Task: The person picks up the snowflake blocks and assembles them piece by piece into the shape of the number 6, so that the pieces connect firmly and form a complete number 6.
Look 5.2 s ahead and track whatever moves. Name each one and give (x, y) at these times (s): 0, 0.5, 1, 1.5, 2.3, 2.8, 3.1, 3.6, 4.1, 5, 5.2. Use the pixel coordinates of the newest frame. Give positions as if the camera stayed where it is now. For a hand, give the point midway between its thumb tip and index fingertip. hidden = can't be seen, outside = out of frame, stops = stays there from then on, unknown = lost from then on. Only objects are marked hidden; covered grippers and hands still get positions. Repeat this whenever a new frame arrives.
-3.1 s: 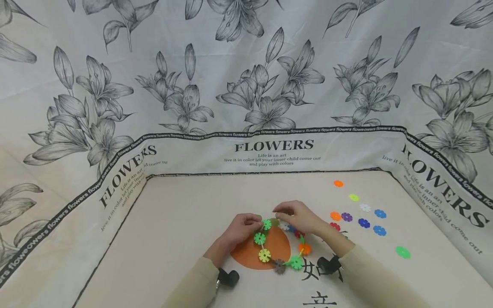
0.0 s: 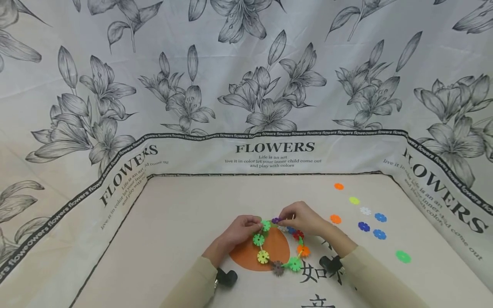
multicolored snowflake block assembly: (281, 247) (281, 248) (277, 248) (276, 250) (273, 248) (274, 248) (275, 248) (274, 248) stops
purple snowflake block: (276, 221) (273, 223) (272, 224) (271, 227) (268, 225) (269, 223) (270, 223) (268, 224) stops
right hand: (286, 224) (281, 226) (279, 227) (278, 230) (276, 229) (277, 228) (277, 229) (276, 229) stops

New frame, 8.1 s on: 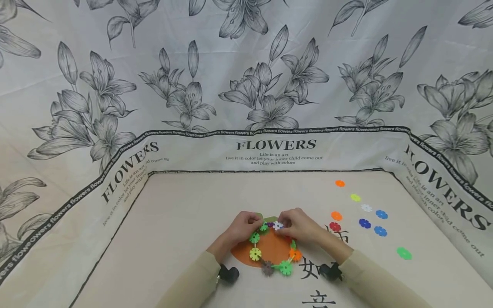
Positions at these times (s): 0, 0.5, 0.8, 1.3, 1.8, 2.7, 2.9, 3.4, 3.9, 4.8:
purple snowflake block: (270, 224) (270, 223) (271, 224) (271, 225) (271, 226) (270, 225) (271, 225) (272, 224) (276, 224) (282, 225)
right hand: (284, 229) (283, 226) (282, 228) (283, 230) (283, 231) (281, 232) (280, 230) (283, 229) (288, 227) (345, 214)

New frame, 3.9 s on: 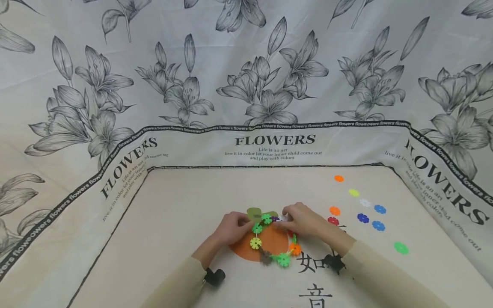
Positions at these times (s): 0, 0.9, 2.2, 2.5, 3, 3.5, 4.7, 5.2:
orange snowflake block: (335, 210) (335, 211) (275, 204) (264, 209) (262, 214) stops
right hand: (286, 222) (344, 210) (282, 201) (272, 206) (269, 210) (267, 215) (269, 223) (270, 222)

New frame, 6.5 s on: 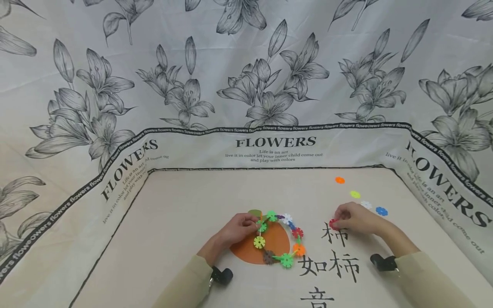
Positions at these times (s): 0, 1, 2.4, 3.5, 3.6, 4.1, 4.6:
red snowflake block: (334, 223) (274, 204) (262, 209) stops
right hand: (339, 223) (280, 202) (270, 207) (271, 208) (273, 208) (313, 197) (360, 189)

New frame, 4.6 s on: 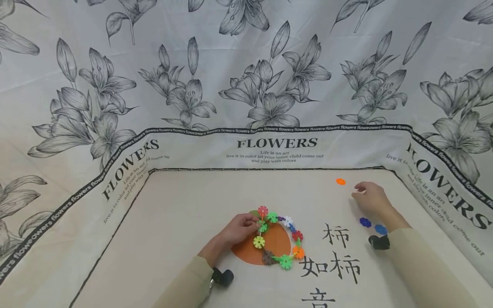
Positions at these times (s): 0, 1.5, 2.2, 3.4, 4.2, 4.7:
yellow snowflake block: hidden (319, 196) (272, 201) (263, 202) (263, 208) (263, 207)
right hand: (361, 190) (324, 193) (280, 198) (271, 199) (270, 204) (272, 209)

